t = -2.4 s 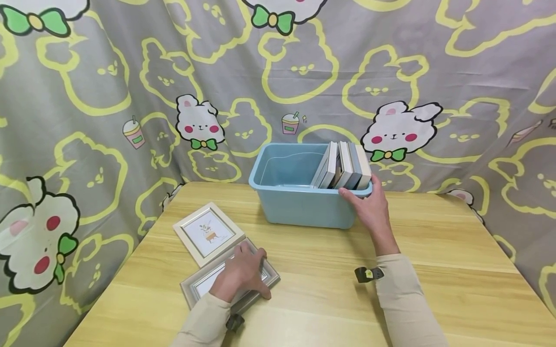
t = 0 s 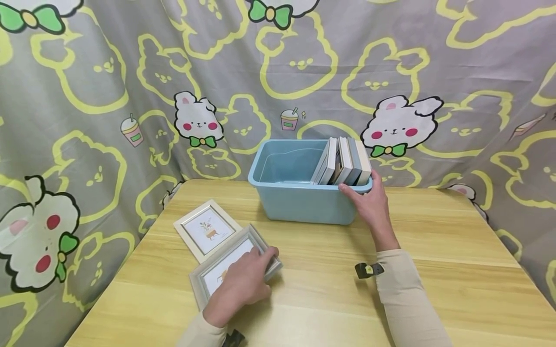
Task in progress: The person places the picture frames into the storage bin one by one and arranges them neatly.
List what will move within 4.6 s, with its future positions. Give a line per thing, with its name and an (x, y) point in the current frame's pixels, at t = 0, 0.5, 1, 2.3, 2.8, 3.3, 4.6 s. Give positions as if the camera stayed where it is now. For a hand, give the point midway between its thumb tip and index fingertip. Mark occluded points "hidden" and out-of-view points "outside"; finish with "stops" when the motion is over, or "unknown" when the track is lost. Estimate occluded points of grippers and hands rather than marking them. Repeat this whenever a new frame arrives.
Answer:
gray picture frame: (235, 269) (234, 257) (234, 254) (234, 241) (233, 206) (244, 175) (276, 131)
left hand: (271, 275) (264, 265) (258, 259) (226, 241) (220, 219) (228, 190) (270, 126)

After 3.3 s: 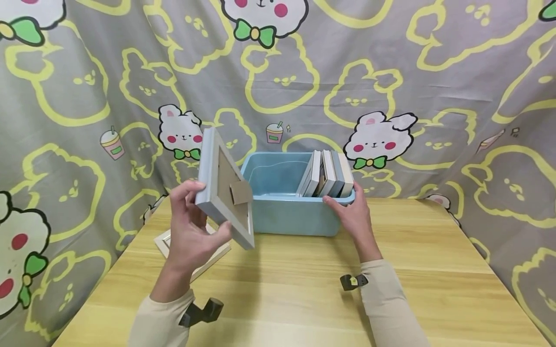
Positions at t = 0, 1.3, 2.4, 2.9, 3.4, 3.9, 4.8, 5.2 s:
gray picture frame: (228, 189) (261, 145) (275, 150) (284, 155) (294, 162) (300, 166) (305, 170) (309, 172)
left hand: (212, 204) (255, 140) (275, 140) (288, 150) (298, 159) (302, 167) (307, 177) (310, 181)

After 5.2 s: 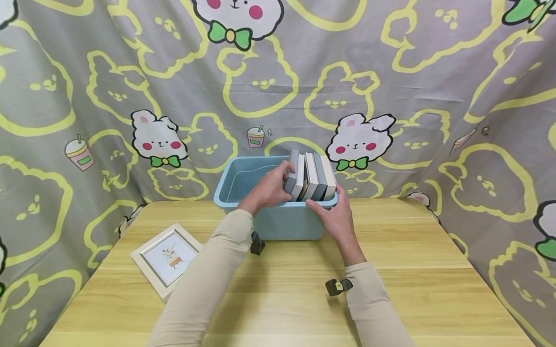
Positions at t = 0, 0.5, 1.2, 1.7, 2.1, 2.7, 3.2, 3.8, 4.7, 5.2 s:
left hand: (293, 185) (293, 186) (296, 186) (293, 182) (289, 178) (275, 170) (257, 168) (222, 171) (189, 212) (176, 225)

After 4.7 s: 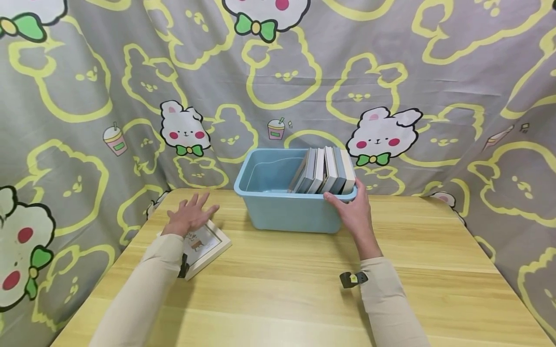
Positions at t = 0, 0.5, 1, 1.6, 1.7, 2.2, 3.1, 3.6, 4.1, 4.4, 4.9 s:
cream picture frame: (195, 245) (195, 245) (198, 242) (198, 242) (198, 242) (199, 241) (198, 242) (195, 242) (194, 237) (192, 229) (190, 213)
left hand: (211, 199) (198, 211) (200, 215) (211, 218) (212, 218) (208, 218) (209, 221) (210, 220) (209, 215) (207, 205) (202, 187)

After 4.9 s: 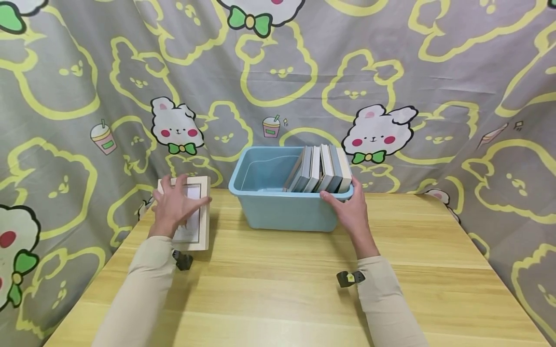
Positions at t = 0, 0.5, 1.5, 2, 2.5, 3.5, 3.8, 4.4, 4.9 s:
cream picture frame: (183, 214) (182, 181) (214, 143) (233, 139) (251, 137) (276, 152) (281, 155) (290, 160) (293, 163)
left hand: (196, 186) (194, 154) (228, 120) (248, 119) (265, 122) (293, 143) (296, 149) (301, 156) (302, 158)

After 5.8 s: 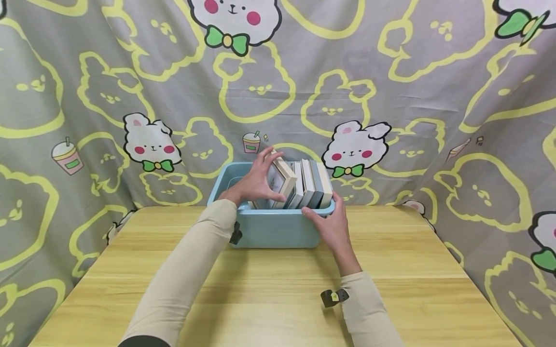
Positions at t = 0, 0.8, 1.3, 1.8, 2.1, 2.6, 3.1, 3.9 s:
left hand: (285, 176) (290, 184) (287, 188) (289, 192) (287, 194) (283, 191) (277, 187) unknown

